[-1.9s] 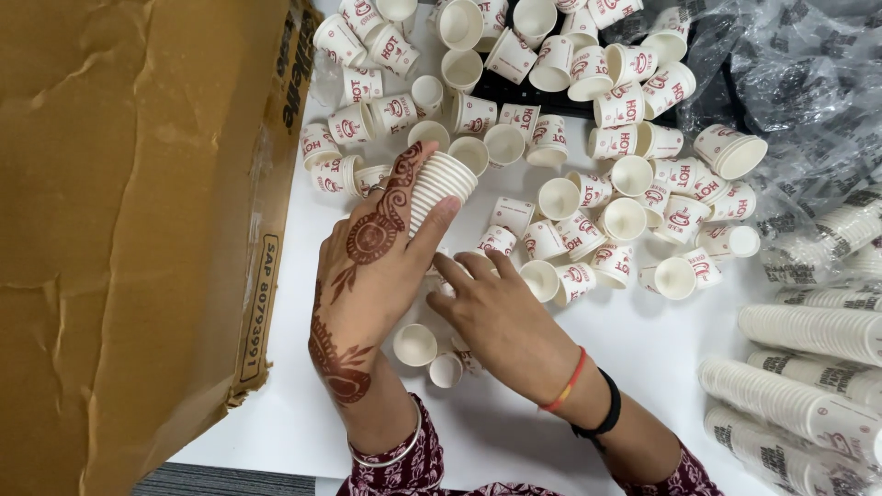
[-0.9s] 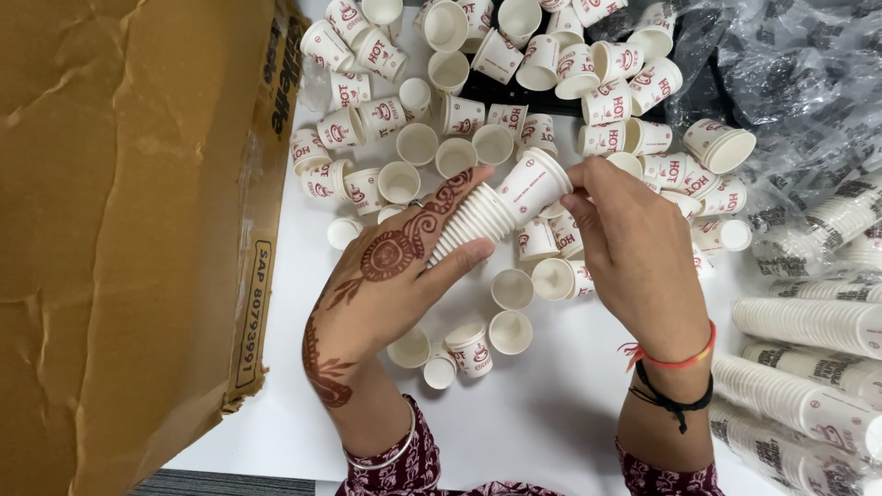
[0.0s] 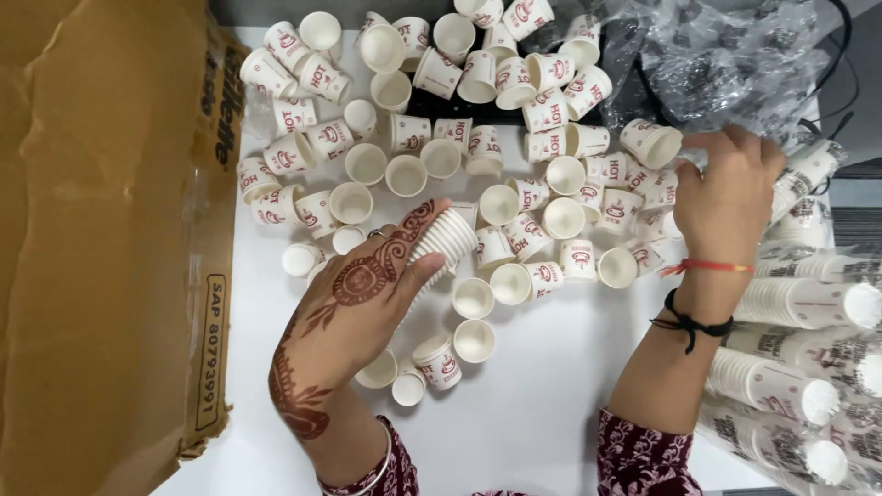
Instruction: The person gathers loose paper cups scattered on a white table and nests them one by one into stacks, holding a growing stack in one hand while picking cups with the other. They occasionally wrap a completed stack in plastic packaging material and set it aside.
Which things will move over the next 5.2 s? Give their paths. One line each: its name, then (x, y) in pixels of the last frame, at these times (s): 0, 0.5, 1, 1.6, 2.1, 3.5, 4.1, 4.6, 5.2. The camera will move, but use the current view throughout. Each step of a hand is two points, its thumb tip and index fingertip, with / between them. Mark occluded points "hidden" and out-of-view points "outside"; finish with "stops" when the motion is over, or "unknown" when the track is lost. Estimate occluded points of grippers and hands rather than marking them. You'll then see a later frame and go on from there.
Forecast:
tall stack of paper cups: (430, 252) (460, 255) (422, 250) (439, 263) (450, 307) (466, 334) (413, 260) (408, 236) (458, 201)
clear printed plastic sleeve: (717, 131) (705, 149) (690, 160) (675, 141) (546, 183) (586, 150) (430, 76) (364, 107) (399, 150)
left hand: (445, 253)/(446, 199) (468, 261)/(473, 197) (432, 210)/(410, 125) (469, 238)/(444, 143) (461, 309)/(480, 204) (479, 357)/(521, 262) (418, 224)/(426, 149) (409, 201)/(388, 129) (409, 184)/(440, 154)
right hand: (686, 170)/(689, 145) (697, 166)/(703, 144) (671, 186)/(667, 176) (705, 135)/(719, 120) (582, 168)/(581, 134) (648, 121)/(671, 75) (496, 226)/(498, 149) (373, 336)/(464, 130) (427, 281)/(521, 105)

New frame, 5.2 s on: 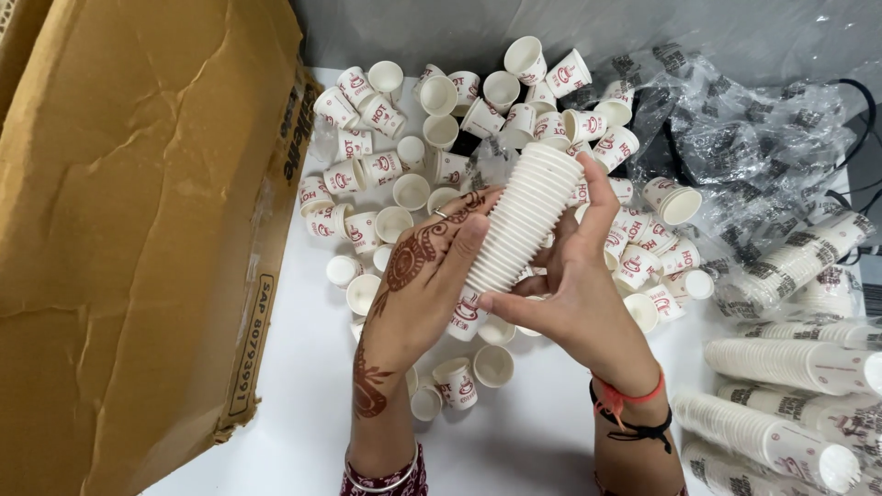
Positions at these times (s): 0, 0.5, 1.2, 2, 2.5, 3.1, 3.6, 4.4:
tall stack of paper cups: (518, 234) (627, 185) (647, 183) (661, 182) (605, 210) (489, 219) (479, 194) (460, 246)
clear printed plastic sleeve: (475, 186) (445, 212) (452, 201) (456, 203) (488, 206) (448, 217) (478, 187) (456, 250)
left hand: (483, 216)/(505, 193) (415, 187)/(428, 203) (421, 220)/(435, 192) (440, 231)/(466, 182) (490, 262)/(502, 179) (482, 257)/(481, 164) (499, 300)/(528, 235) (439, 257)/(441, 212)
right hand: (482, 302)/(581, 158) (562, 243)/(747, 140) (578, 240)/(789, 146) (571, 252)/(799, 185) (516, 253)/(680, 179) (526, 240)/(524, 227) (501, 270)/(508, 263) (503, 271)/(511, 207)

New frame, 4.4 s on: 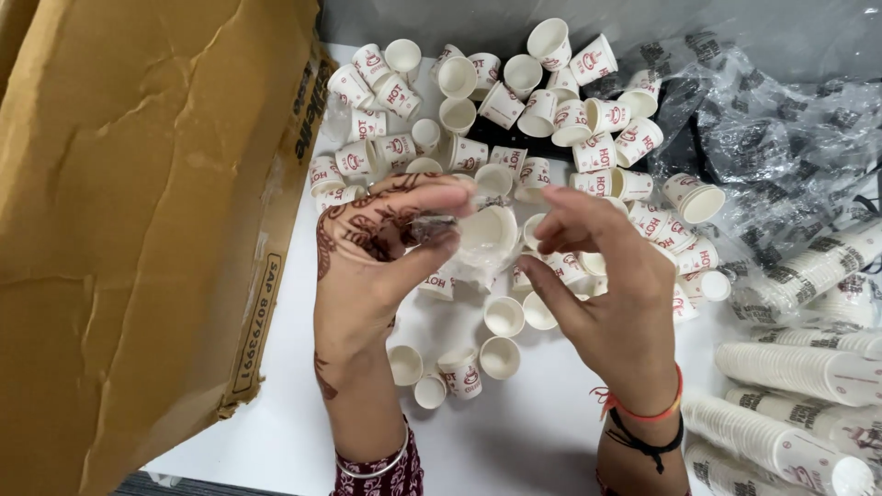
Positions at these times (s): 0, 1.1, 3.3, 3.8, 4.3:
tall stack of paper cups: (480, 237) (514, 250) (519, 324) (519, 318) (515, 273)
clear printed plastic sleeve: (475, 241) (516, 246) (522, 327) (521, 320) (515, 273)
left hand: (457, 248)/(462, 202) (528, 264)/(533, 207) (539, 254)/(519, 245) (539, 258)/(516, 246) (548, 264)/(524, 228)
right hand: (522, 265)/(536, 198) (547, 239)/(560, 240) unknown

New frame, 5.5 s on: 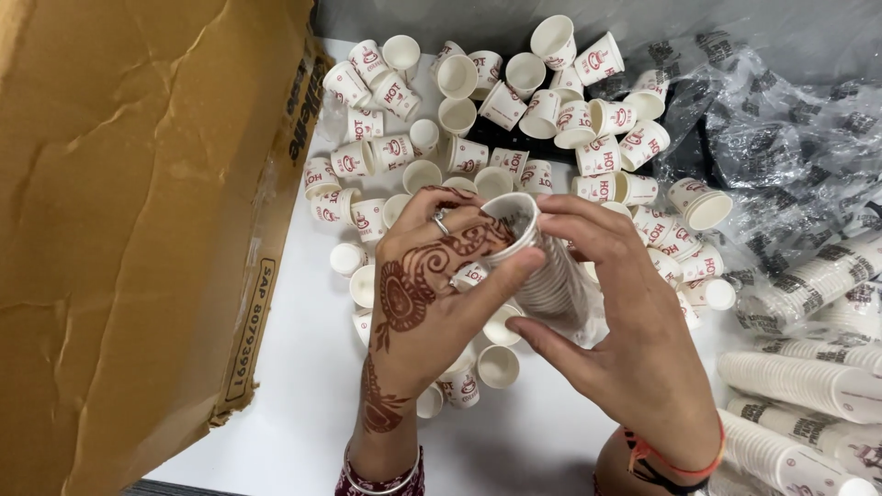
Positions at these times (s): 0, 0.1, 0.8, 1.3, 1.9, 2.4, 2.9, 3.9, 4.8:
tall stack of paper cups: (540, 265) (543, 272) (546, 330) (619, 336) outside outside outside outside outside
clear printed plastic sleeve: (544, 269) (547, 276) (546, 330) (619, 336) outside outside outside outside outside
short stack of paper cups: hidden hidden hidden hidden hidden hidden hidden (575, 202) (496, 205)
left hand: (538, 260)/(522, 225) (550, 278)/(534, 246) (558, 281)/(541, 268) (514, 217)/(510, 231) (612, 273)/(597, 251) (617, 279)/(601, 251) (611, 281)/(600, 249) (542, 243)/(517, 218) (430, 198)/(401, 186)
right hand: (510, 320)/(543, 219) (515, 318)/(545, 221) (514, 302)/(548, 256) (620, 434)/(699, 403) outside outside outside (591, 263)/(614, 210) (504, 234)/(498, 209)

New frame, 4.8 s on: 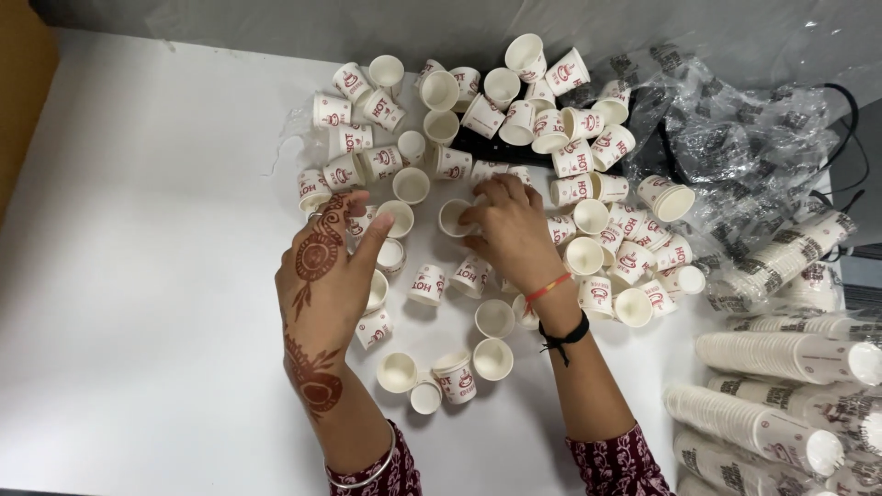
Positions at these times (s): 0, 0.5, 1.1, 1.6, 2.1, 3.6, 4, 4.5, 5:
short stack of paper cups: (458, 218) (484, 215) (485, 238) (522, 269) (499, 263) (426, 324) (442, 303) (518, 290) (529, 330)
white paper cup with red print: hidden hidden hidden (593, 245) (496, 239) hidden hidden hidden hidden
white paper cup with red print: hidden hidden hidden hidden (577, 305) (563, 305) (561, 294) (564, 296) (566, 333)
left hand: (390, 211)/(364, 201) (461, 228)/(444, 202) (511, 255)/(491, 184) (571, 315)/(517, 170) (541, 270)/(514, 195) (468, 298)/(441, 253) (481, 285)/(457, 240) (542, 302)/(528, 256) (554, 364)/(544, 281)
right hand: (470, 246)/(463, 223) (505, 242)/(491, 222) (488, 275)/(500, 259) (573, 278)/(590, 191) (574, 275)/(577, 180) (572, 310)/(573, 292) (561, 304)/(563, 262) (578, 299)/(568, 273) (554, 318)/(556, 303)

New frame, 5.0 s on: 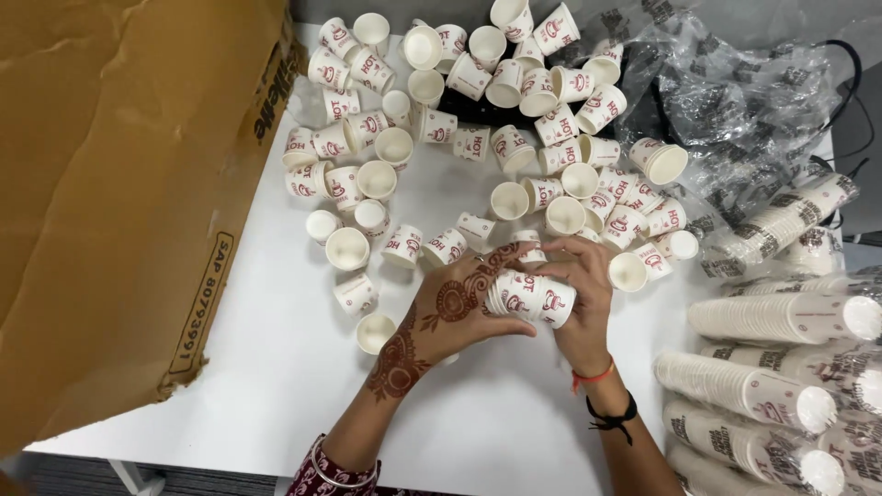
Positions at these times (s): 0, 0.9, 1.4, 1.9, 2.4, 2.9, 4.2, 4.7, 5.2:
short stack of paper cups: (507, 293) (488, 282) (497, 280) (479, 266) (467, 260) (474, 271) (474, 266) (491, 254) (494, 259)
crumpled bunch of plastic sleeves: (689, 76) (741, 108) (694, 71) (343, 7) (112, 483) (179, 396) hidden hidden hidden
white paper cup with red print: hidden hidden hidden hidden hidden hidden (517, 248) (538, 247) (531, 263)
left hand: (535, 331)/(526, 247) (522, 293)/(507, 246) (529, 292)/(513, 245) (509, 273)/(486, 231) (501, 270)/(476, 229) (505, 281)/(482, 241) (510, 275)/(489, 229) (527, 272)/(508, 220) (531, 286)/(511, 218)
right hand: (537, 286)/(539, 270) (671, 122)/(743, 79) (719, 26)/(732, 32) outside outside (164, 475)/(149, 473) (525, 271)/(552, 225) (521, 265)/(561, 230) (547, 266)/(530, 236)

